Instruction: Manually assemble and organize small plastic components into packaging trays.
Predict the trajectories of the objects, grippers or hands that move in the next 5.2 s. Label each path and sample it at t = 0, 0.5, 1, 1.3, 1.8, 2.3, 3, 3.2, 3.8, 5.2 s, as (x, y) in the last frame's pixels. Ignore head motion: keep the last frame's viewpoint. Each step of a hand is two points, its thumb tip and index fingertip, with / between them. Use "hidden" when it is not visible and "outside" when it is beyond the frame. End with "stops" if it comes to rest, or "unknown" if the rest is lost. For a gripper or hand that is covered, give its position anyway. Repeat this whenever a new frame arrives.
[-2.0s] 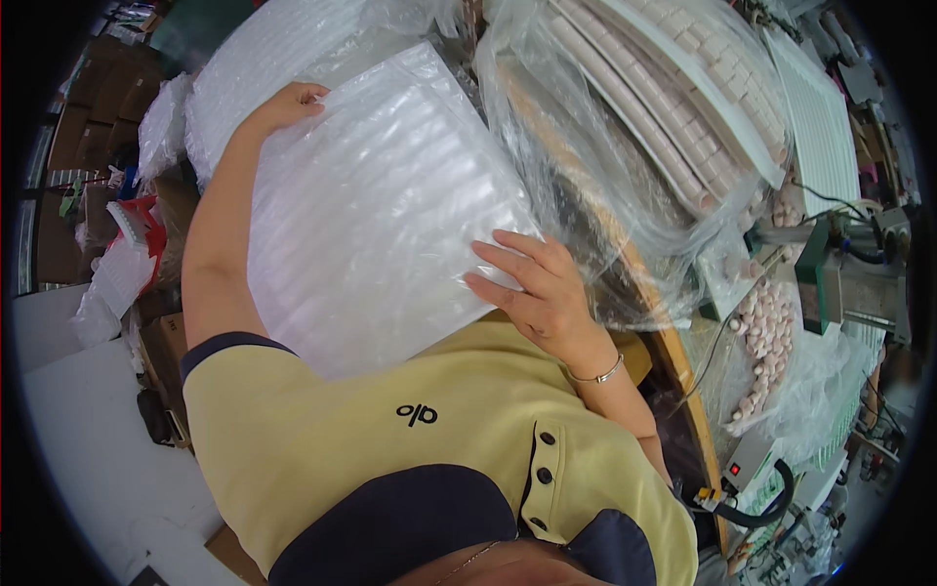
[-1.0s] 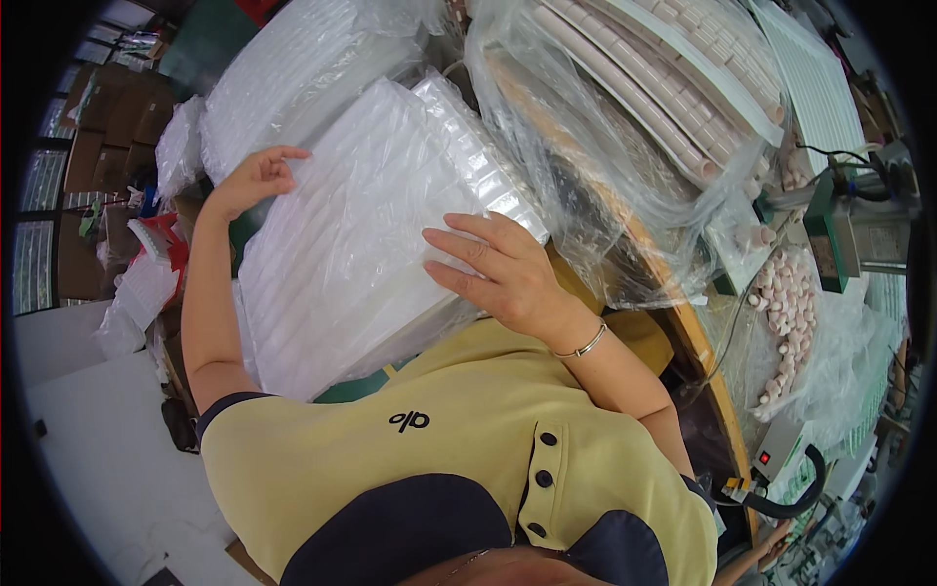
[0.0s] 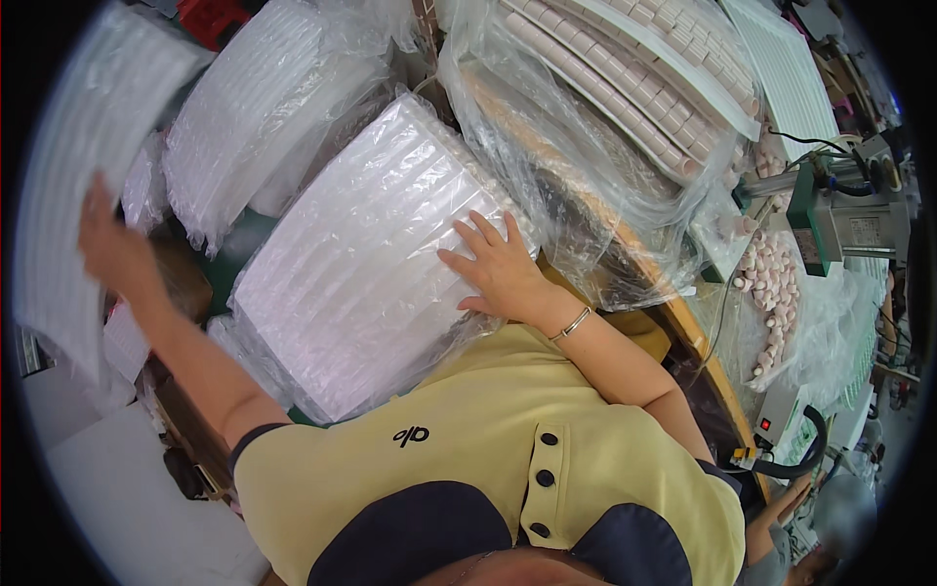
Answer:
empty white ribbed tray: (85, 176) (230, 112) (248, 110) stops
white tray of pink sleeves: (681, 44) (681, 44) (681, 44) (681, 44) (681, 44) (681, 44) (678, 22) (680, 18) (655, 26) (624, 72)
left hand: (108, 228)/(101, 173) (235, 138)/(229, 108) (530, 112)/(555, 94) (712, 246)/(728, 247) (691, 368)/(713, 351) (681, 92)/(696, 79) (633, 37)/(644, 35) (638, 26)/(651, 25) (597, 23)/(622, 23) (559, 130)/(572, 126)
right hand: (464, 303)/(442, 254) (486, 268)/(469, 235) (638, 308)/(643, 295) (752, 333)/(761, 330) (788, 294)/(794, 297) (804, 340)/(817, 344) (688, 189)/(684, 177) (705, 163)/(696, 152) (763, 119)/(735, 104) (716, 158)/(741, 157)

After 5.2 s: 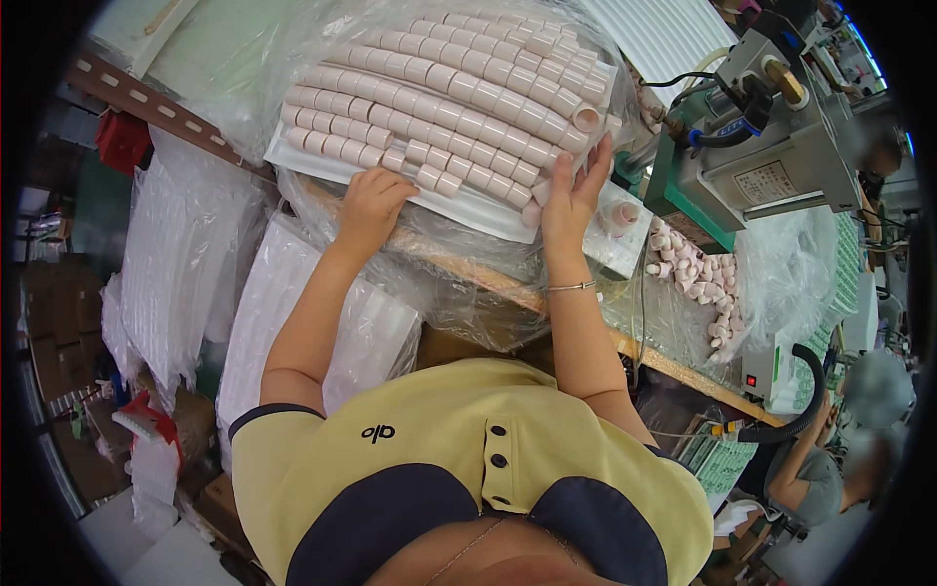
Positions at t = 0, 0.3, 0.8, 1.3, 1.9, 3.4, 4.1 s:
assembled pink dropper cap: (624, 214) (624, 214) (624, 214) (624, 214) (624, 214) (449, 224) hidden
pink plastic sleeve: hidden hidden (467, 230) (508, 243) (587, 279) (625, 217) (625, 217)
pink insert with white bulb: hidden hidden hidden (682, 305) (610, 291) (628, 208) (628, 208)
pink plastic sleeve: hidden hidden hidden hidden hidden (465, 203) (577, 257)
pink insert with white bulb: hidden hidden hidden hidden hidden (666, 272) (628, 281)
left hand: (404, 199)/(413, 192) (410, 205)/(415, 195) (466, 243)/(465, 225) (507, 256)/(509, 232) (583, 269)/(580, 277) (470, 223)/(468, 202) (575, 258)/(582, 245)
right hand: (569, 158)/(607, 138) (543, 205)/(587, 172) (684, 294)/(687, 289) (669, 300)/(685, 306) (602, 302)/(613, 278) (661, 274)/(672, 255) (618, 283)/(627, 264)

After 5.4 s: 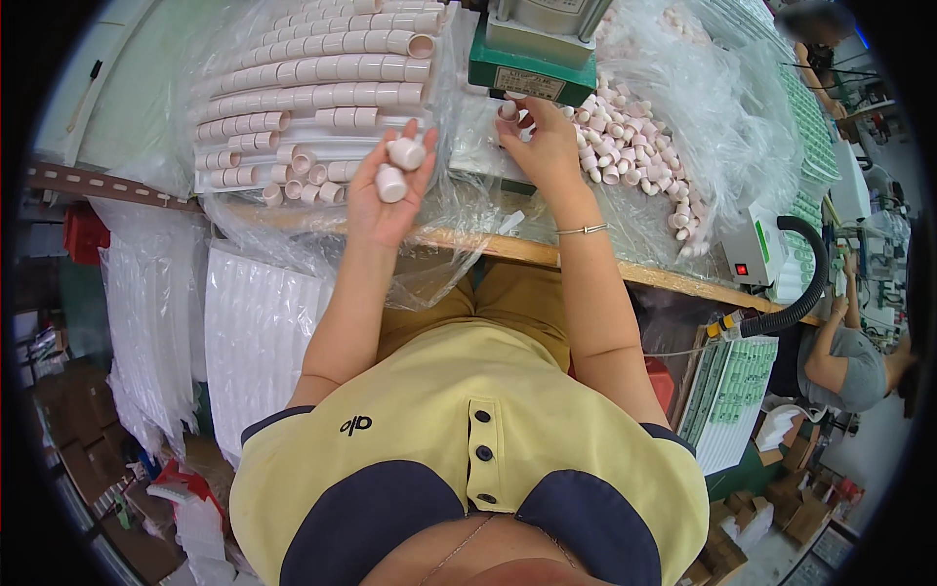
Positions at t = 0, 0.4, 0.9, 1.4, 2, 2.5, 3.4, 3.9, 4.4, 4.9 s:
assembled pink dropper cap: (389, 183) (392, 180) (395, 175) (398, 170) (455, 178) (501, 214) (569, 272) (671, 342) (666, 321) (314, 312)
pink plastic sleeve: (408, 155) hidden hidden hidden (473, 177) hidden hidden hidden (670, 328) (330, 316)
pink insert with white bulb: (398, 146) hidden hidden hidden (473, 166) hidden hidden hidden hidden (327, 310)
pink plastic sleeve: (509, 116) (504, 123) (504, 123) (504, 123) (504, 123) (504, 123) hidden hidden (674, 337) (347, 321)
pink insert with white bulb: (508, 107) (505, 112) (505, 112) (505, 112) (505, 112) (505, 112) hidden hidden hidden (348, 314)
pink plastic sleeve: (366, 117) (366, 117) (364, 118) (432, 156) (501, 181) (532, 158) (504, 122) stops
pink insert with white bulb: hidden (591, 172) (576, 169) (535, 182) (530, 186) (554, 165) (505, 112) stops
left hand: (387, 145)/(395, 131) (378, 190)/(376, 162) (373, 150)/(370, 121) (429, 171)/(424, 145) (499, 197)/(500, 174) (508, 164)/(509, 132) (588, 304)/(608, 244) (663, 364)/(675, 333) (666, 346)/(670, 320) (359, 328)/(342, 303)
right hand: (501, 127)/(515, 111) (590, 172)/(605, 159) (571, 175)/(584, 164) (535, 192)/(542, 169) (517, 196)/(525, 180) (537, 163)/(533, 166) (584, 269)/(579, 255) (687, 346)/(664, 339) (681, 335)/(662, 327) (649, 291)/(637, 290)

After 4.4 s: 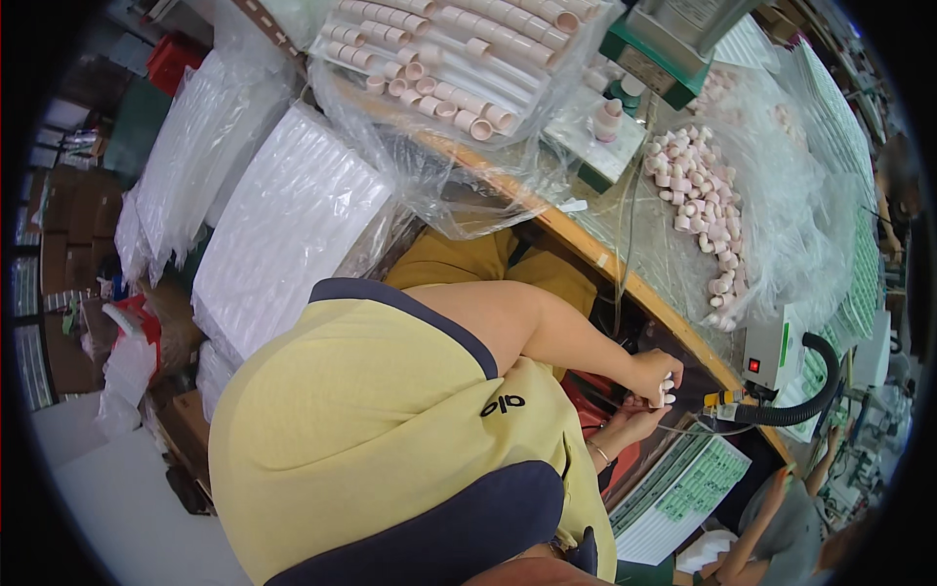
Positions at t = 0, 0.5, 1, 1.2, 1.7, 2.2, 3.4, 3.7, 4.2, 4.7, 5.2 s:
assembled pink dropper cap: (668, 381) (362, 188) (355, 172) (342, 174) (350, 164) stops
pink plastic sleeve: (668, 390) (374, 199) (365, 181) stops
pink insert with white bulb: hidden (375, 192) (370, 175) stops
pink plastic sleeve: (668, 400) (388, 210) (375, 195) (376, 190) (376, 190) (376, 190) (376, 190) (376, 190) (376, 190) hidden hidden
pink insert with white bulb: hidden (393, 204) (383, 185) (386, 180) (386, 180) (386, 180) (386, 180) (386, 180) hidden hidden hidden
pink plastic sleeve: (609, 117) (609, 117) (609, 117) (609, 117) (609, 117) (609, 117) (609, 117) (609, 117) (611, 113) (508, 18) (530, 83)
pink insert with white bulb: (613, 107) (613, 107) (613, 107) (613, 107) (613, 107) (613, 107) (613, 107) (613, 107) (617, 104) (506, 10) (534, 69)
pink plastic sleeve: (477, 48) (477, 48) (477, 48) (477, 48) (477, 48) (477, 45) (594, 167) (596, 174) (633, 130) (612, 115) (612, 115)
pink insert with white bulb: hidden hidden hidden hidden hidden (675, 238) (619, 178) (615, 179) (648, 130) (618, 104) (618, 104)
left hand: (657, 405)/(671, 383) (393, 227)/(390, 198) (372, 197)/(360, 165) (352, 183)/(339, 158) (347, 176)/(331, 150) (471, 62)/(472, 37) (586, 171)/(592, 165) (586, 187)/(598, 164) (612, 117)/(611, 96) (541, 22)/(543, 7) (528, 68)/(543, 49)
right hand: (673, 405)/(658, 388) (669, 336)/(658, 331) (687, 267)/(679, 262) (689, 257)/(680, 254) (686, 232)/(710, 222) (666, 240)/(684, 235) (602, 188)/(609, 178) (615, 185)/(604, 185) (628, 140)/(643, 133) (630, 163)/(666, 145) (663, 245)/(679, 237)

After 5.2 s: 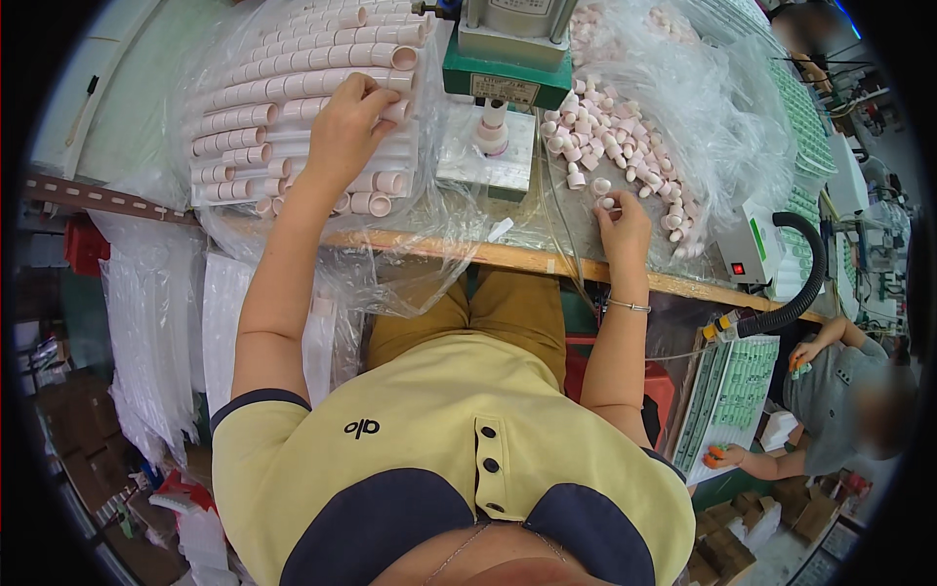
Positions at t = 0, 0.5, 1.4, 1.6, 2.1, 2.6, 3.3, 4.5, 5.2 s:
pink plastic sleeve: (397, 145) (449, 201) (447, 208) (450, 211) (446, 187) (448, 209) (467, 208) hidden (450, 194)
pink insert with white bulb: (394, 128) (449, 177) hidden hidden (445, 181) (449, 185) (466, 205) hidden (448, 176)
pink plastic sleeve: (395, 108) (488, 180) (479, 186) (490, 192) (493, 184) (490, 191) (508, 199) (489, 131) (489, 131)
pink insert with white bulb: (608, 204) (515, 182) (506, 194) (513, 197) (517, 190) (513, 196) (527, 200) (490, 119) (490, 119)
pink plastic sleeve: hidden (373, 107) (373, 107) (373, 107) (373, 107) (373, 107) (373, 107) (372, 107) (497, 180)
pink insert with white bulb: (602, 186) (602, 186) (602, 186) (602, 186) (602, 186) (602, 186) (602, 186) (604, 201) (524, 181)
left hand: (390, 126)/(393, 101) (484, 175)/(490, 179) (473, 171)/(483, 189) (480, 177)/(492, 187) (486, 186)/(492, 176) (482, 185)/(491, 189) (501, 205)/(506, 179) (364, 123)/(369, 95) (489, 178)/(492, 182)
right hand: (598, 211)/(610, 197) (512, 194)/(512, 169) (512, 210)/(516, 186) (515, 209)/(516, 185) (510, 204)/(512, 185) (509, 207)/(507, 187) (528, 194)/(518, 195) (595, 208)/(612, 205) (515, 194)/(519, 171)

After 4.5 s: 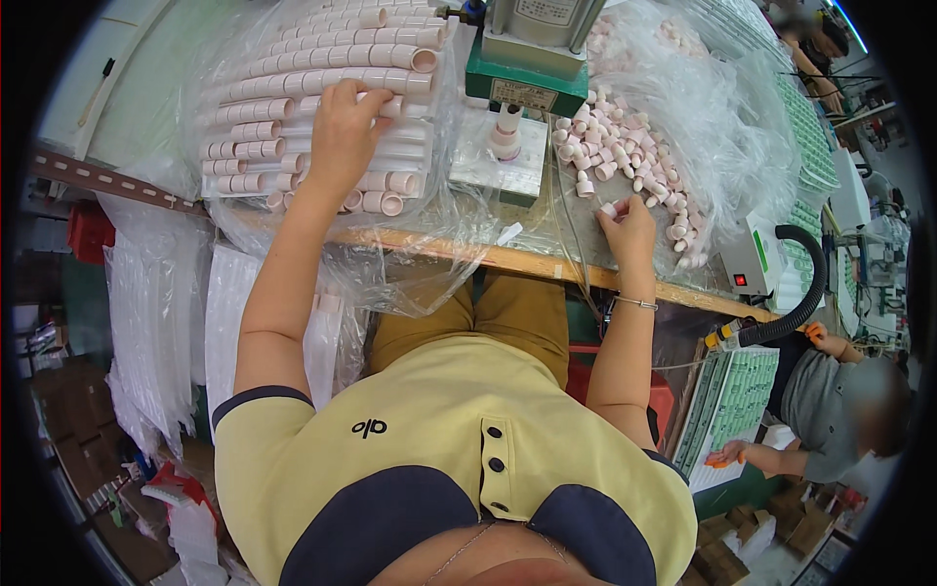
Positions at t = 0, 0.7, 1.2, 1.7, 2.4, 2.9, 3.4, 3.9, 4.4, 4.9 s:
pink plastic sleeve: hidden (463, 196) (460, 206) (460, 208) (468, 200) (449, 188) (431, 176) (600, 292) (674, 345) (633, 312)
pink insert with white bulb: hidden (462, 177) (462, 180) (461, 179) (466, 195) (475, 171) (427, 168) (602, 286) (675, 340) (629, 306)
pink plastic sleeve: hidden hidden (477, 214) (479, 212) (485, 189) (468, 178) (451, 167) (609, 301) (676, 356) (643, 321)
pink insert with white bulb: hidden hidden hidden hidden hidden hidden (448, 153) (612, 281) (683, 351) (643, 317)
pink plastic sleeve: (505, 138) (505, 138) (505, 138) (505, 138) (505, 138) (505, 138) (477, 171) (619, 324) (680, 370) (651, 333)
pink insert with white bulb: (508, 122) (508, 122) (508, 122) (508, 122) (508, 122) (508, 122) (469, 153) (622, 290) (686, 363) (657, 322)
pink plastic sleeve: (389, 105) (509, 183) (500, 191) (503, 191) (518, 198) (539, 172) (508, 133) stops
pink insert with white bulb: (612, 209) (537, 185) (525, 197) (533, 198) (536, 202) (562, 175) (508, 123) stops
left hand: (380, 121)/(387, 94) (502, 181)/(504, 185) (496, 174)/(504, 196) (499, 178)/(503, 193) (510, 213)/(514, 185) (524, 181)/(505, 138) (480, 182)/(456, 119) (614, 325)/(636, 261) (673, 369)/(686, 345) (646, 340)/(648, 313)
right hand: (603, 215)/(619, 214) (527, 198)/(531, 176) (518, 207)/(529, 187) (524, 209)/(535, 187) (537, 197)/(528, 200) (542, 179)/(544, 166) (505, 146)/(522, 122) (617, 291)/(617, 287) (693, 354)/(681, 352) (691, 341)/(683, 336)

